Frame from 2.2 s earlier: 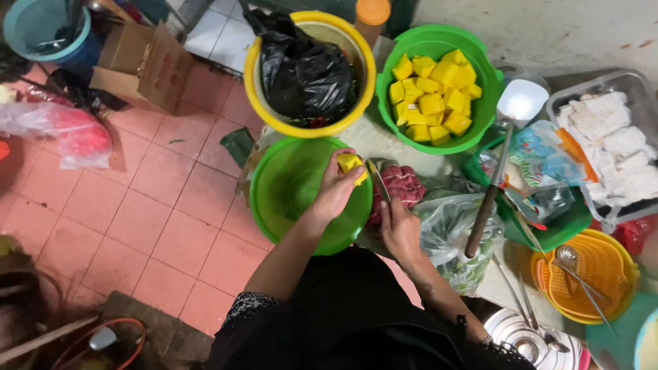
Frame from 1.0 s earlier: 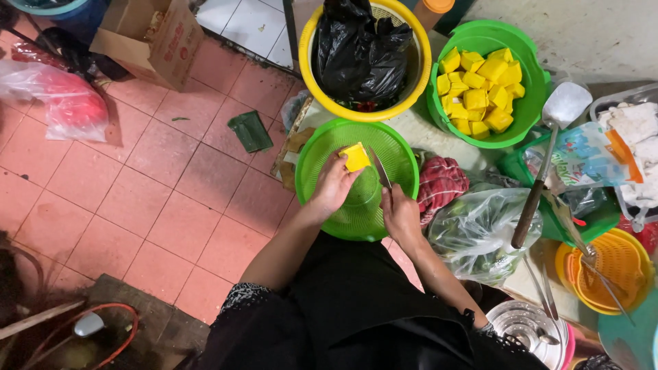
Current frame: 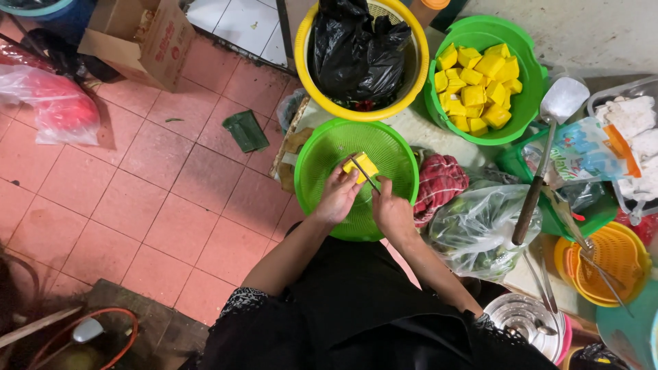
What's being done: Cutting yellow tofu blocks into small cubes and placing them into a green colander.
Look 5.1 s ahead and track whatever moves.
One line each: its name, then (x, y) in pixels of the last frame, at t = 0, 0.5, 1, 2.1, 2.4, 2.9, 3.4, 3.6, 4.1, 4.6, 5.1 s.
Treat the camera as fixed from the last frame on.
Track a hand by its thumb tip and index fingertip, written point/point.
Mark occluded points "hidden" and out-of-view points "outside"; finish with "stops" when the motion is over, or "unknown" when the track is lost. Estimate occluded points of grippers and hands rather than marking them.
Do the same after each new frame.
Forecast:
small kitchen knife: (369, 179) (377, 175) (376, 184) (372, 187) (371, 189) (383, 186) (381, 190) (383, 192) (394, 194) (394, 206) (382, 198)
yellow tofu block: (361, 168) (361, 172) (357, 171) (358, 173) (360, 175) (351, 180) (345, 180) (347, 184) hidden hidden hidden
left hand: (355, 170)/(357, 155) (349, 169)/(361, 158) (355, 172)/(356, 161) (353, 175)/(355, 163) (355, 178)/(357, 167) (357, 176)/(351, 175) (356, 181)/(343, 179) (357, 185)/(344, 184) (453, 113)/(451, 97) (472, 81)/(472, 63) (430, 91)/(432, 81)
right hand: (373, 192)/(380, 180) (377, 191)/(379, 170) (382, 193)/(384, 180) (377, 197)/(383, 194) (375, 196)/(380, 197) (387, 198)/(392, 201) (387, 204)/(391, 207) (387, 207)/(390, 208) (396, 210)/(393, 208) (393, 212)/(394, 215) (384, 218)/(379, 212)

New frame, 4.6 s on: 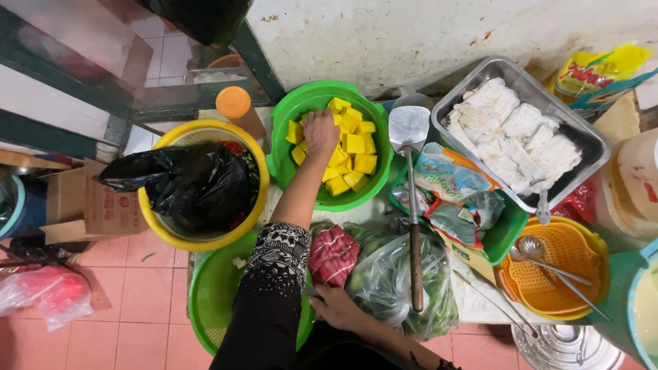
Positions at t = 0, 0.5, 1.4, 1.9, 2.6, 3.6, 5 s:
small kitchen knife: (311, 292) (300, 286) (260, 304) (268, 304) (257, 307) (252, 305) (271, 290)
yellow tofu block: hidden (274, 197) (236, 293) (241, 294) (241, 290) (250, 292) (260, 289)
left hand: (339, 128)/(329, 115) (262, 196)/(266, 180) (246, 297)/(237, 279) (248, 298)/(243, 281) (244, 300)/(240, 278) (239, 298)/(248, 281) (259, 298)/(256, 279)
right hand: (311, 301)/(317, 300) (308, 308)/(304, 301) (265, 317)/(268, 306) (268, 315)/(276, 308) (264, 319)/(268, 306) (259, 323)/(256, 297) (286, 303)/(286, 296)

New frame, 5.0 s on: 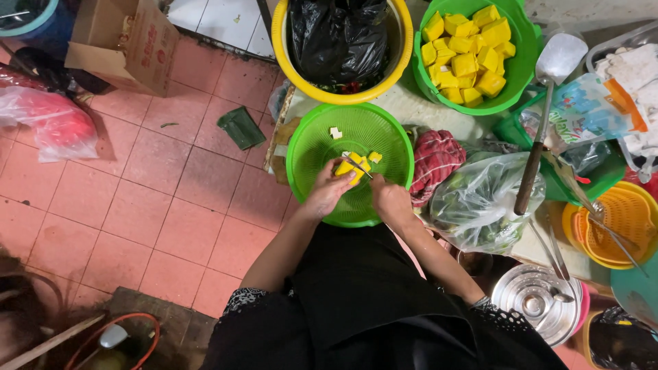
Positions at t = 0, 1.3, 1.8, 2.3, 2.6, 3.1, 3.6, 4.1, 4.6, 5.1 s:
small kitchen knife: (364, 172) (363, 178) (365, 169) (364, 167) (373, 162) (375, 179) (378, 181) (381, 183) (386, 156) (359, 176)
yellow tofu block: hidden hidden hidden hidden hidden hidden hidden (465, 71) (348, 145) (338, 157)
left hand: (352, 174)/(348, 160) (346, 172)/(346, 159) (343, 168)/(342, 163) (350, 176)/(353, 169) (355, 184)/(352, 167) (459, 93)/(460, 72) (477, 76)/(470, 61) (463, 77)/(461, 55) (363, 156)/(351, 136) (355, 174)/(344, 149)
right hand: (376, 186)/(377, 182) (366, 187)/(373, 186) (370, 181)/(378, 181) (357, 179)/(367, 170) (373, 175)/(374, 176) (373, 195)/(369, 188) (393, 193)/(384, 191) (382, 201)/(376, 193) (386, 171)/(387, 170) (358, 189)/(364, 181)

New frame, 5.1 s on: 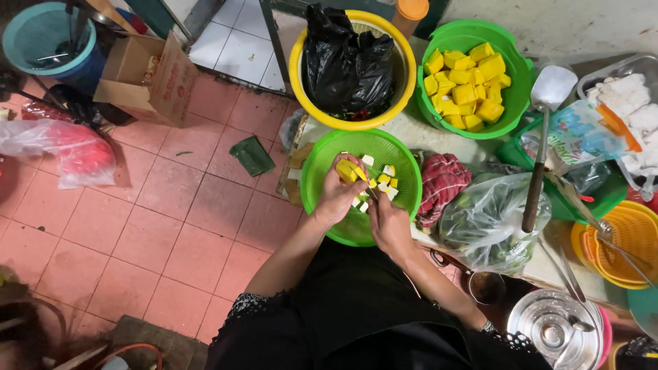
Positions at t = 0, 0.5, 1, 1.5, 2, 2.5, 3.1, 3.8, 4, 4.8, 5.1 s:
small kitchen knife: (369, 190) (370, 184) (375, 187) (374, 189) (363, 174) (382, 174) (380, 177) (370, 191) (375, 190) (376, 185) (383, 194)
yellow tofu block: (350, 172) (347, 173) (359, 168) (363, 174) (356, 172) (357, 177) (358, 182) (358, 187) (356, 188) (350, 185) hidden
left hand: (366, 187)/(355, 164) (356, 170)/(351, 161) (360, 174)/(360, 160) (361, 177)/(367, 163) (354, 174)/(360, 159) (343, 172)/(356, 164) (351, 181)/(357, 170) (358, 188)/(360, 179) (356, 189)/(355, 178) (360, 190)/(354, 178) (388, 161)/(384, 141)
right hand: (369, 203)/(374, 195) (371, 202)/(373, 203) (377, 196)/(382, 187) (374, 194)/(382, 186) (372, 193)/(372, 165) (387, 190)/(392, 190) (382, 191)/(389, 188) (380, 203)/(383, 201) (380, 201)/(385, 203) (381, 200)/(382, 204) (381, 206)/(385, 188)

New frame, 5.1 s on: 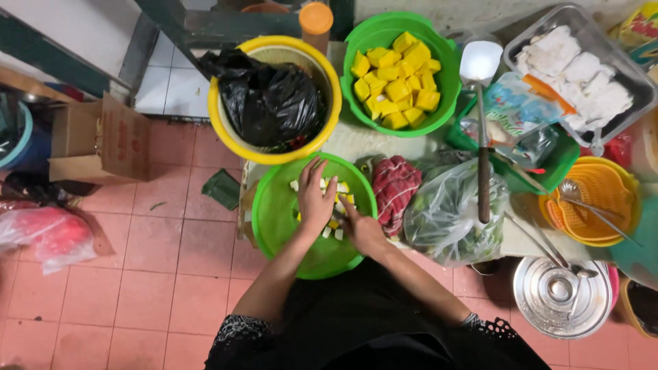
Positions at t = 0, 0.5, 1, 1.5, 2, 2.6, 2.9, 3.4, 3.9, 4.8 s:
small kitchen knife: (342, 209) (342, 222) (342, 235) (333, 211) (320, 205) (323, 214) (320, 207) (320, 206) (319, 202) (328, 196)
yellow tofu block: hidden hidden hidden (360, 118) (286, 195) (297, 203) (296, 198) (300, 194) (311, 199) (311, 205)
left hand: (334, 180)/(323, 162) (395, 98)/(401, 85) (391, 101)/(395, 96) (363, 126)/(357, 106) (305, 201)/(286, 184) (312, 213)/(298, 189) (295, 193)/(293, 183) (303, 202)/(296, 186) (313, 205)/(309, 189) (295, 201)/(306, 195)
right hand: (343, 222)/(343, 202) (341, 238)/(339, 234) (346, 242)/(341, 241) (346, 226)/(340, 224) (330, 220)/(330, 206) (324, 223)/(331, 216) (328, 221)/(335, 217) (330, 220)/(334, 208) (330, 215)/(337, 181) (338, 209)/(343, 205)

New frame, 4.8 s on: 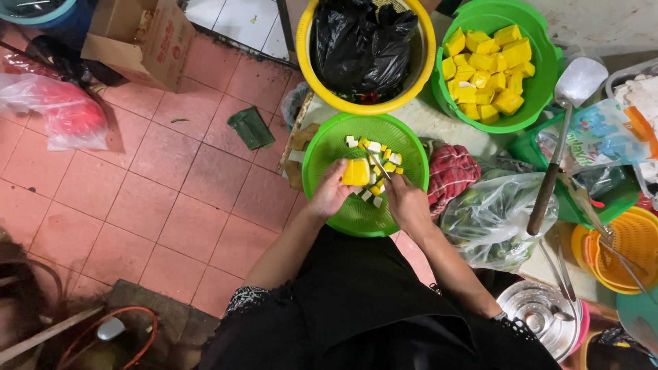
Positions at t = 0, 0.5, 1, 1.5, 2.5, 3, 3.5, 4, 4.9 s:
small kitchen knife: (380, 168) (378, 183) (381, 185) (385, 180) (381, 183) (382, 177) (385, 178) (395, 175) (396, 193)
yellow tofu block: (356, 172) (356, 170) (364, 174) (368, 177) (363, 176) (367, 176) (365, 182) (361, 172) hidden
left hand: (342, 162)/(354, 161) (358, 174)/(359, 158) (366, 178)/(368, 164) (367, 179)/(365, 166) (365, 181)/(367, 163) (357, 178)/(359, 172) (364, 185)/(365, 173) (369, 182)/(370, 166) (497, 71)/(499, 65)
right hand: (386, 183)/(392, 181) (389, 191)/(387, 183) (392, 195)/(392, 190) (397, 193)/(397, 186) (385, 198)/(387, 194) (386, 188)/(393, 175) (382, 194)/(390, 192) (391, 191)/(396, 189) (394, 201)/(387, 199)

